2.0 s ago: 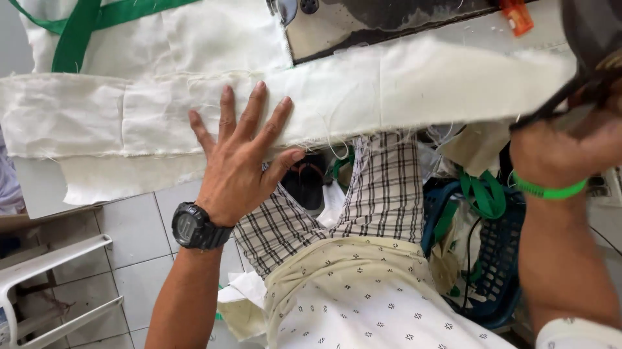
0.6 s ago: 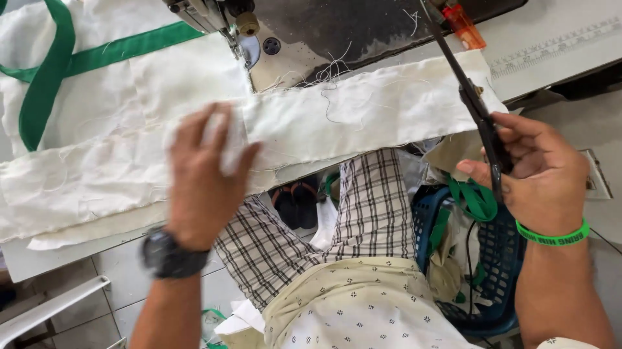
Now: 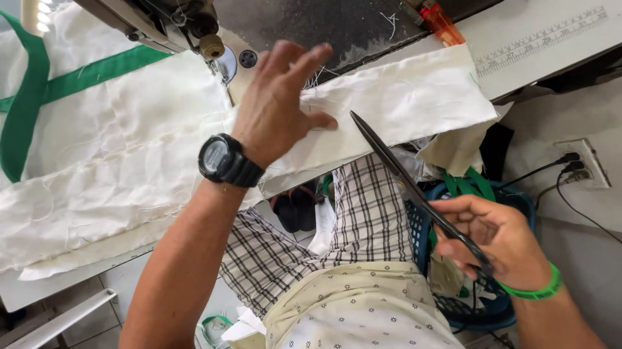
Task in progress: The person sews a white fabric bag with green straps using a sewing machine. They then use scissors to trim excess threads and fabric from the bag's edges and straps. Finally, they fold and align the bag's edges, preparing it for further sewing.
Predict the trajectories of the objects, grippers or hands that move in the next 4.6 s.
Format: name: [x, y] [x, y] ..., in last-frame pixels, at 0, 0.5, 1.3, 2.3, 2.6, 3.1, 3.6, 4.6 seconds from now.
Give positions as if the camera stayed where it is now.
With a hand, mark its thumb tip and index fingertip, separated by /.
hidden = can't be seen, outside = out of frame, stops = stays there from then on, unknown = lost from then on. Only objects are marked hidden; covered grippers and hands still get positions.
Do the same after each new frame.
black tailor's scissors: [413, 190] [404, 200] [447, 203] [444, 174] [444, 172] [453, 166] [407, 148] [411, 147]
left hand: [332, 122]/[325, 52] [312, 67]/[317, 67] [390, 74]/[392, 47] [225, 136]/[226, 134] [101, 142]/[96, 118] [275, 106]/[257, 99] [274, 64]/[272, 60] [264, 66]/[279, 58]
right hand: [443, 246]/[433, 207] [452, 244]/[426, 226] [499, 255]/[468, 232] [490, 214]/[458, 204] [486, 216]/[458, 201] [468, 241]/[477, 185] [423, 215]/[439, 157] [423, 214]/[445, 154]

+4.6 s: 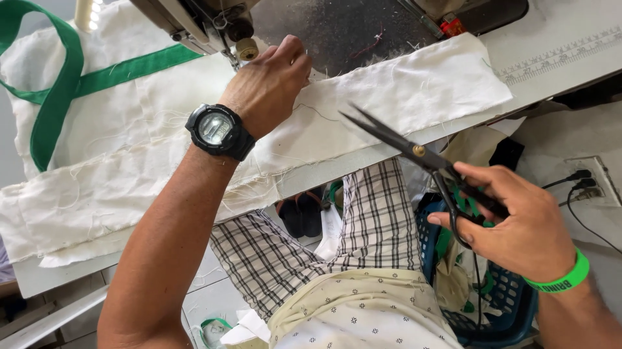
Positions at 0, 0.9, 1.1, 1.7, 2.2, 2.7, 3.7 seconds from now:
black tailor's scissors: [425, 156] [366, 97] [368, 101] [378, 114] [356, 109] [318, 107] [387, 99]
left hand: [285, 73]/[300, 66] [294, 72]/[303, 69] [291, 71]/[305, 65] [239, 83]/[251, 70] [245, 76]/[253, 63] [231, 76]/[252, 62] [85, 185]/[84, 184]
right hand: [435, 222]/[459, 164] [384, 162]/[403, 100] [394, 160]/[404, 110] [399, 184]/[420, 121] [379, 180]/[394, 109] [350, 173]/[351, 103] [410, 169]/[420, 108]

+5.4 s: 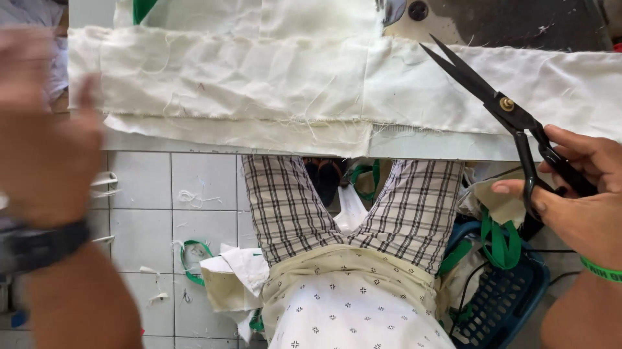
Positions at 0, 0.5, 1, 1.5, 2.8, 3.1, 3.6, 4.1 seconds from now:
black tailor's scissors: [510, 111] [486, 130] [486, 128] [486, 130] [417, 168] [398, 155] [383, 150] [371, 143]
left hand: [92, 77]/[48, 33] [295, 116]/[292, 111] [127, 164]/[59, 114] [313, 174]/[286, 162] [273, 152]/[271, 148] [258, 154]/[260, 150] [296, 258]/[284, 238] [236, 132]/[229, 134]
right hand: [496, 181]/[549, 126] [486, 197]/[521, 140] [483, 191]/[519, 141] [486, 198]/[519, 140] [461, 203]/[434, 170] [440, 183]/[415, 157] [426, 196]/[403, 155] [411, 176]/[392, 148]

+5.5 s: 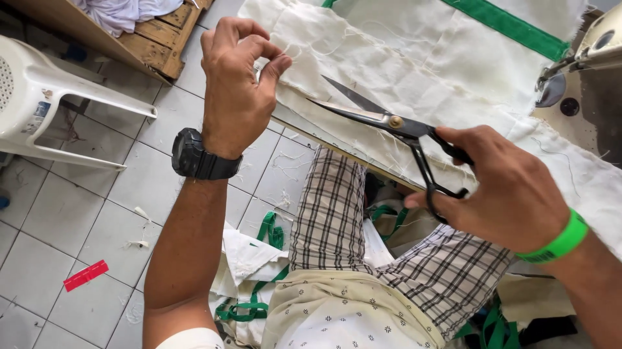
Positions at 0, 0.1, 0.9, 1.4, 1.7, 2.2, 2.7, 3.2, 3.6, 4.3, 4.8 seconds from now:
black tailor's scissors: [403, 126] [384, 118] [466, 123] [494, 123] [490, 100] [466, 80] [442, 64] [523, 116] outside outside outside
long white fabric strip: [476, 131] [476, 131] [476, 131] [476, 131] [476, 131] [476, 131] [476, 131] [476, 131] [476, 131] [476, 131] [498, 151]
left hand: [287, 58]/[280, 60] [293, 62]/[284, 63] [338, 49]/[334, 22] [342, 18]/[339, 17] [349, 6]/[347, 9] [361, 6]/[355, 5] outside [351, 13]/outside [403, 114]/[414, 71] [361, 65]/outside [386, 80]/[386, 35]
right hand: [412, 207]/[444, 124] [392, 194]/[421, 116] [455, 207]/[493, 141] [467, 210]/[515, 137] [448, 189]/[506, 116] [423, 161]/[477, 95] [414, 137]/[448, 84] [528, 182]/[543, 144] [609, 313]/outside outside [517, 177]/[549, 142]

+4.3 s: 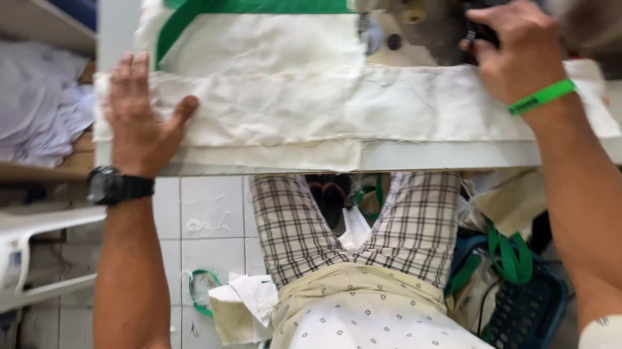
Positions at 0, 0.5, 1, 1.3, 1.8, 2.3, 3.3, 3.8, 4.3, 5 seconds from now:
black tailor's scissors: [476, 27] [461, 53] stops
long white fabric strip: [350, 105] [349, 109] [349, 206] [398, 224] [417, 205] [447, 233] [435, 216] [394, 201] [358, 123] [338, 132]
white bag panel with green straps: [253, 50] [252, 51] [243, 98] [310, 124] [317, 118] [315, 88] stops
left hand: [196, 100]/[144, 52] [220, 102]/[208, 66] [297, 103]/[292, 50] [349, 99]/[323, 42] [361, 103]/[320, 39] [366, 255]/[354, 236] [289, 281]/[295, 267] [212, 240]/[217, 244] [204, 122]/[179, 90] [296, 182]/[282, 146]
right hand: [477, 43]/[470, 13] [379, 121]/[386, 80] [405, 172]/[436, 191] [404, 199]/[424, 166] [405, 170]/[431, 145] [517, 231]/[509, 164] unknown

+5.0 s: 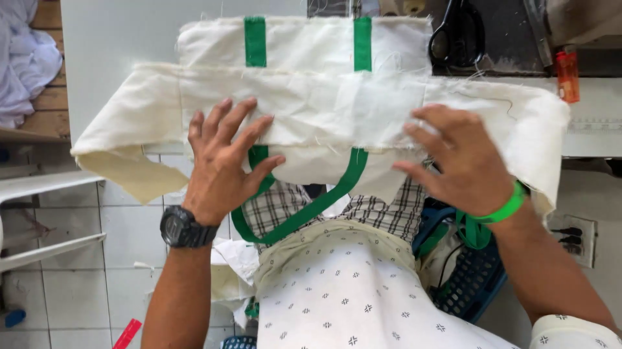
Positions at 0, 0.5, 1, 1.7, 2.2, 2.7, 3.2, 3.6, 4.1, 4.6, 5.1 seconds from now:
long white fabric strip: [326, 109] [311, 107] [306, 99] [323, 104] [311, 105] [314, 102] [325, 104] [327, 103] [326, 101] [331, 100] [306, 101]
left hand: [283, 159]/[269, 122] [248, 144]/[238, 117] [161, 132]/[175, 105] [172, 145]/[173, 127] [182, 140]/[179, 115] [191, 120]/[183, 112] [206, 116]/[190, 97] [228, 118]/[196, 85] [253, 121]/[210, 78] [258, 125]/[202, 70] [242, 120]/[178, 85]
right hand: [392, 169]/[405, 126] [413, 148]/[406, 129] [454, 118]/[444, 103] [472, 115]/[458, 119] [410, 123]/[416, 106] [412, 125]/[415, 111] [414, 123]/[427, 111] [416, 121]/[428, 112] [405, 115]/[416, 98] [404, 115]/[413, 100] [402, 117]/[412, 102]

